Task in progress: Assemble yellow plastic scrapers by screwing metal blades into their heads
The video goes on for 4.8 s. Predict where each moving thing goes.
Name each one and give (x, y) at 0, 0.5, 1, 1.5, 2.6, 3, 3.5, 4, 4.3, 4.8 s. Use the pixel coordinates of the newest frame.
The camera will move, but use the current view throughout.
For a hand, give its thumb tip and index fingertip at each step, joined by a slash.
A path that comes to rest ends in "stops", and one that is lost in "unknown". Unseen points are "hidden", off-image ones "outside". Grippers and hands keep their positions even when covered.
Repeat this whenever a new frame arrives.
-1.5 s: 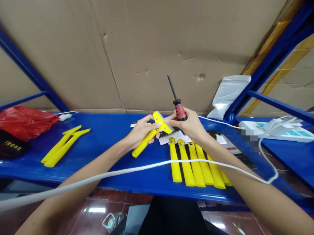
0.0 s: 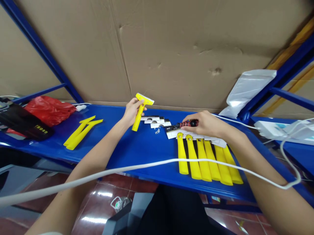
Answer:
yellow plastic scraper with metal blade: (140, 110) (144, 112) (148, 120) (149, 121) stops
red and black screwdriver: (182, 125) (180, 125) (194, 113) (188, 119) stops
left hand: (145, 100)/(141, 101) (150, 103)/(146, 103) (157, 112)/(155, 111) (159, 113)/(157, 113) (160, 114)/(158, 114) (160, 114)/(159, 115) (160, 115)/(159, 115) (163, 118)/(160, 115) stops
right hand: (181, 128)/(182, 127) (180, 127)/(181, 126) (191, 117)/(191, 115) (186, 122)/(185, 120) (188, 123)/(184, 119) (188, 123)/(185, 119) (187, 123)/(184, 119) (188, 123)/(185, 119) (188, 123)/(185, 119) (188, 124)/(188, 120)

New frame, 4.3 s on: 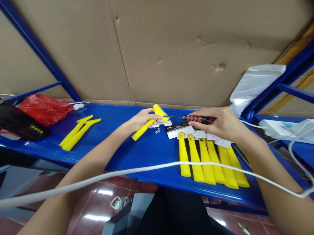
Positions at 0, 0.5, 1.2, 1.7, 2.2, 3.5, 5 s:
red and black screwdriver: (190, 118) (191, 120) (191, 119) (192, 114) (179, 127) (192, 108) (185, 118)
left hand: (162, 117)/(160, 113) (162, 117)/(160, 113) (163, 117)/(160, 113) (160, 115)/(157, 109) (156, 113)/(155, 110) (158, 114)/(152, 109) (165, 118)/(162, 117)
right hand: (190, 123)/(187, 118) (190, 123)/(190, 119) (191, 122)/(190, 118) (191, 118)/(189, 115) (181, 130)/(176, 126) (193, 113)/(189, 109) (187, 121)/(183, 116)

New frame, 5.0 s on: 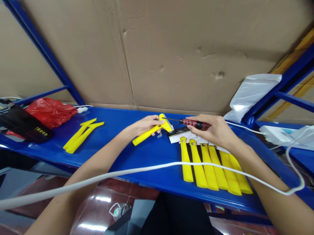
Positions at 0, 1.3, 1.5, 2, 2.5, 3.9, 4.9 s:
yellow plastic scraper with metal blade: (153, 130) (161, 135) (164, 138) (165, 139) (165, 140) (167, 140) (169, 139)
red and black screwdriver: (187, 123) (188, 116) (188, 116) (185, 118) (184, 119) (184, 121) (185, 119)
left hand: (167, 123)/(164, 122) (175, 122)/(172, 125) (179, 125)/(174, 129) (178, 127)/(173, 130) (179, 127)/(175, 130) (181, 135)/(178, 129) (183, 135)/(178, 128)
right hand: (189, 126)/(185, 121) (181, 123)/(188, 124) (180, 126)/(187, 124) (180, 127)/(185, 124) stops

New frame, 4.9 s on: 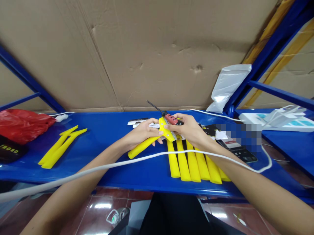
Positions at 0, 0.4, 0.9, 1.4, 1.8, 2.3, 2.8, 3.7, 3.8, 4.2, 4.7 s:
yellow plastic scraper with metal blade: (154, 138) (157, 134) (161, 124) (156, 115) (139, 109) (133, 116) (140, 121) (142, 136) stops
red and black screwdriver: (167, 116) (171, 112) (172, 102) (160, 95) (135, 77) (152, 71) (211, 66) (183, 108) (182, 109) (179, 112) (177, 115)
left hand: (166, 133)/(162, 126) (171, 135)/(163, 120) (160, 131)/(173, 122) (157, 125)/(167, 114) (146, 112)/(146, 103) (136, 106)/(131, 103) (145, 113)/(140, 108) (151, 124)/(146, 123) stops
right hand: (161, 127)/(168, 122) (166, 122)/(172, 118) (168, 111)/(172, 108) (161, 104)/(162, 100) (138, 93)/(141, 87) (147, 86)/(154, 80) (207, 72)/(218, 65) (186, 111)/(203, 86) unknown

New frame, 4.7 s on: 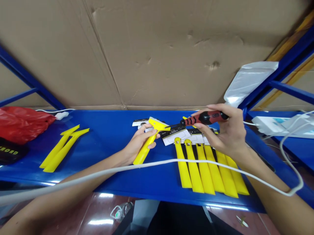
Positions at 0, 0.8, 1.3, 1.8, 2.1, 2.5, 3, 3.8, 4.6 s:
red and black screwdriver: (191, 121) (186, 126) (172, 132) (185, 114) (188, 113) (190, 115) (190, 117) (191, 114) (189, 119)
right hand: (191, 129)/(207, 108) (187, 130)/(199, 115) (174, 138)/(171, 137) (186, 114)/(198, 96) (189, 116)/(203, 92) (189, 122)/(206, 90) (186, 126)/(205, 97) (191, 121)/(211, 87) (189, 126)/(203, 100)

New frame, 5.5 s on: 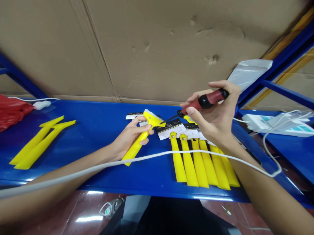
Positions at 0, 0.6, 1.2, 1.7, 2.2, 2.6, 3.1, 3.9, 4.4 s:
yellow plastic scraper with metal blade: (143, 136) (141, 132) stops
left hand: (154, 127)/(148, 119) (152, 123)/(145, 116) (150, 124)/(145, 116) (151, 124)/(143, 117) (151, 125)/(145, 117) (150, 124)/(143, 117) stops
right hand: (185, 116)/(207, 88) (179, 118)/(204, 95) (180, 119)/(199, 100) (190, 114)/(212, 91) (192, 112)/(211, 89) (184, 121)/(203, 104) (184, 122)/(205, 101) (183, 116)/(198, 99) (187, 116)/(201, 97)

